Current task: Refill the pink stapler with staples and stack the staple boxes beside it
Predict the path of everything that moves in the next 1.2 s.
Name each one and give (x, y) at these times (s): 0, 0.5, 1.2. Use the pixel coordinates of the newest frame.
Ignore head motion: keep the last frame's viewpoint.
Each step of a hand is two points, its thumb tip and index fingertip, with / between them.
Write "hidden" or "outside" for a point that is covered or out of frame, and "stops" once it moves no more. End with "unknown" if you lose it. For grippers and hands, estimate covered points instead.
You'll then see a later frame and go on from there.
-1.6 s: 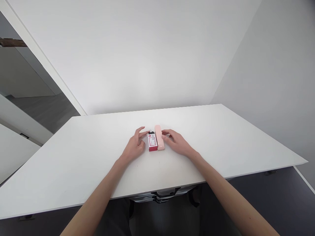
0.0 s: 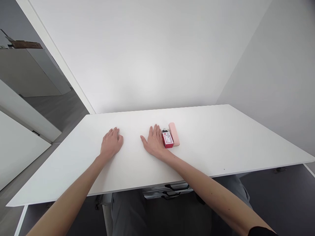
pink stapler: (174, 134) (189, 130) (227, 123)
red and white staple box: (168, 139) (183, 135) (221, 127)
small black staple remover: (165, 130) (178, 127) (213, 121)
right hand: (142, 136)/(152, 127) (158, 132)/(166, 123) (196, 122)/(201, 117)

